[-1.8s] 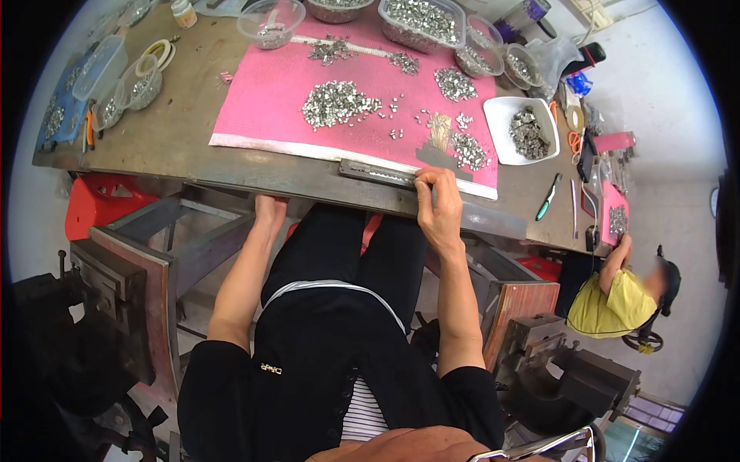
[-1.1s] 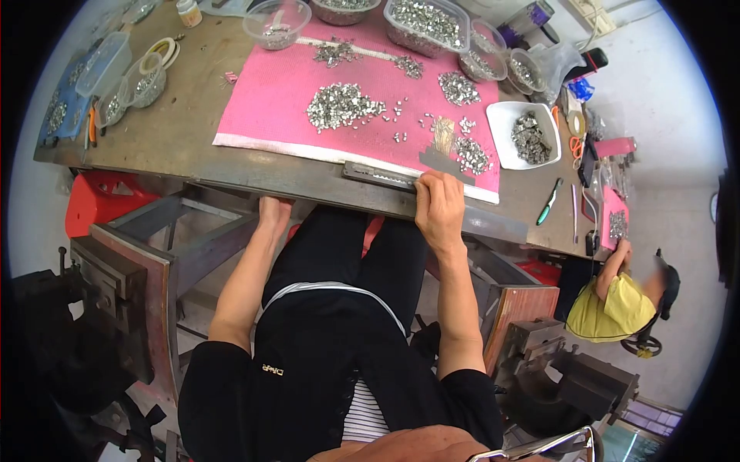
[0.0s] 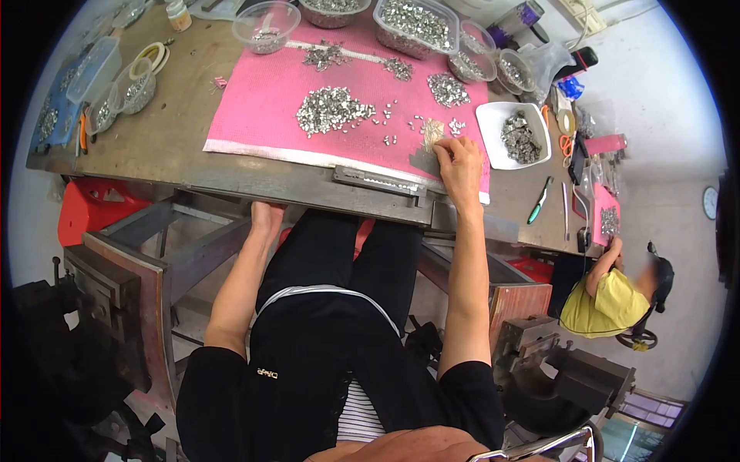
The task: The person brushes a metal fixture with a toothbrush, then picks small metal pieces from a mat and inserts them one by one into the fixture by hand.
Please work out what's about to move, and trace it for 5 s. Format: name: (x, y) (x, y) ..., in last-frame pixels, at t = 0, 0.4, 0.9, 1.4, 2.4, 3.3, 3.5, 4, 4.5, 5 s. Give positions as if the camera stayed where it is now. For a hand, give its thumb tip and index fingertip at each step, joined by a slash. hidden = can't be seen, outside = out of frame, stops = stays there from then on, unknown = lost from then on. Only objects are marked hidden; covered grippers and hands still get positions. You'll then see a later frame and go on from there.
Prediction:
small silver metal piece: hidden (441, 139) (406, 181) (403, 183) hidden hidden hidden hidden hidden hidden
small silver metal piece: hidden hidden hidden hidden (349, 63) (358, 79) (374, 153) (373, 176) (369, 175) hidden
left hand: (265, 179)/(274, 172) (265, 181)/(272, 175) (275, 179)/(277, 172) (278, 182)/(275, 175) (262, 169)/(262, 162) (258, 174)/(258, 167) (266, 177)/(265, 171) (280, 182)/(282, 181) (278, 182)/(279, 176) (267, 181)/(269, 175)
right hand: (436, 149)/(439, 146) (444, 142)/(447, 141) (411, 182)/(414, 183) (408, 182)/(410, 182) (355, 68)/(356, 66) (361, 79)/(364, 79) (380, 154)/(381, 151) (378, 178)/(379, 175) (373, 178)/(376, 174) (381, 147)/(380, 141)

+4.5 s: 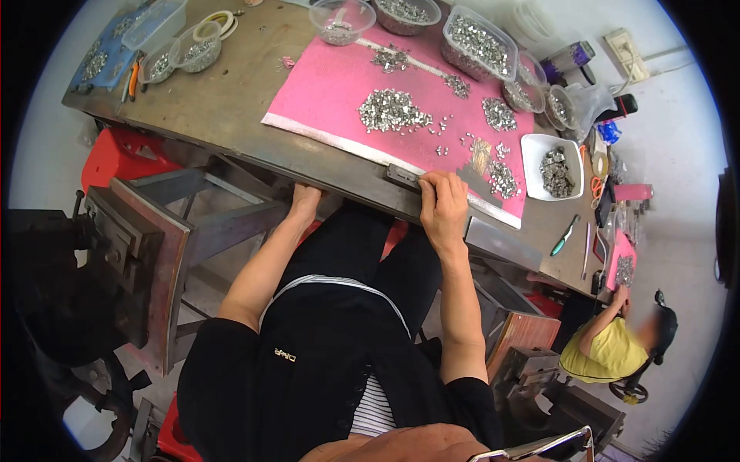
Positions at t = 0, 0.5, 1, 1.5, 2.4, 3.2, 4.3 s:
small silver metal piece: hidden hidden (414, 64) (425, 105) (433, 179) (423, 183) hidden
left hand: (324, 170)/(325, 165) (313, 167)/(315, 162) (309, 171)/(312, 175) (303, 172)/(322, 173) (303, 197)/(313, 199) (302, 184)/(305, 197) (344, 122)/(348, 140)
right hand: (423, 182)/(427, 179) (436, 155)/(436, 149) (418, 64)/(420, 63) (431, 107)/(429, 103) (438, 184)/(438, 181) (428, 187)/(429, 182) (437, 116)/(436, 111)

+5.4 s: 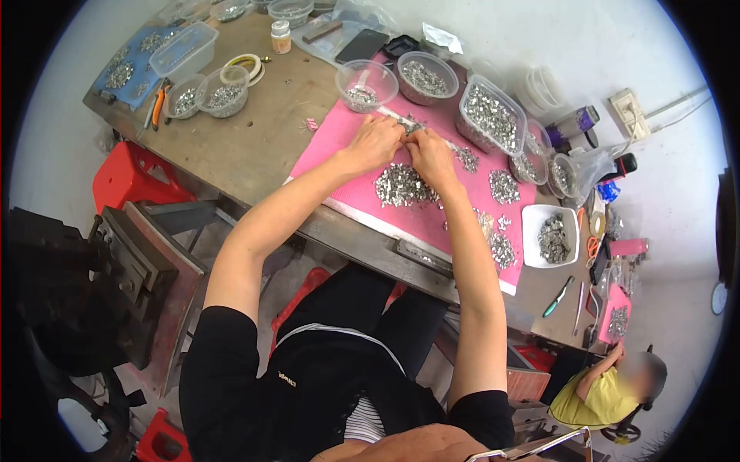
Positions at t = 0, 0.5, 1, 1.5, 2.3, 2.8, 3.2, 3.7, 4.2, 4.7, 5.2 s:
left hand: (398, 143)/(399, 140) (429, 257)/(429, 252) (429, 261)/(431, 257) (426, 267)/(430, 257) (372, 211)/(373, 232) (394, 243)/(393, 221) (445, 292)/(454, 269) (435, 276)/(449, 263) (443, 264)/(471, 262) (448, 416)/(569, 355) (370, 442)/(468, 426)
right hand: (410, 144)/(411, 142) (461, 228)/(465, 229) (457, 239)/(462, 237) (444, 266)/(449, 264) (439, 266)/(443, 262) (440, 266)/(445, 259) (426, 298)/(451, 264) (464, 295)/(493, 266) (461, 316)/(491, 296) (516, 296)/(523, 285) (510, 288)/(514, 278)

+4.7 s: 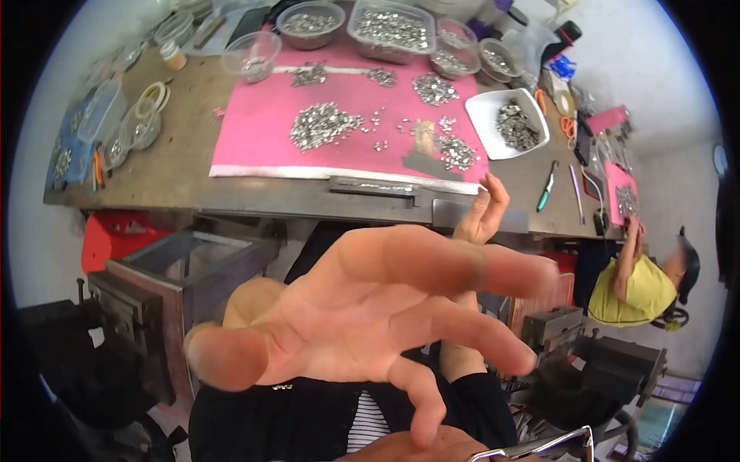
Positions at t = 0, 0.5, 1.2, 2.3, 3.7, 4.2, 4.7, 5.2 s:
left hand: (180, 319)/(424, 175) (181, 374)/(195, 337) outside/(103, 438) (175, 445)/(102, 389) outside/(114, 416) outside/(111, 404) outside/(111, 400) outside/(132, 413)
right hand: (481, 191)/(486, 177) (475, 187)/(477, 175) (472, 187)/(476, 176) (468, 187)/(471, 177) unknown

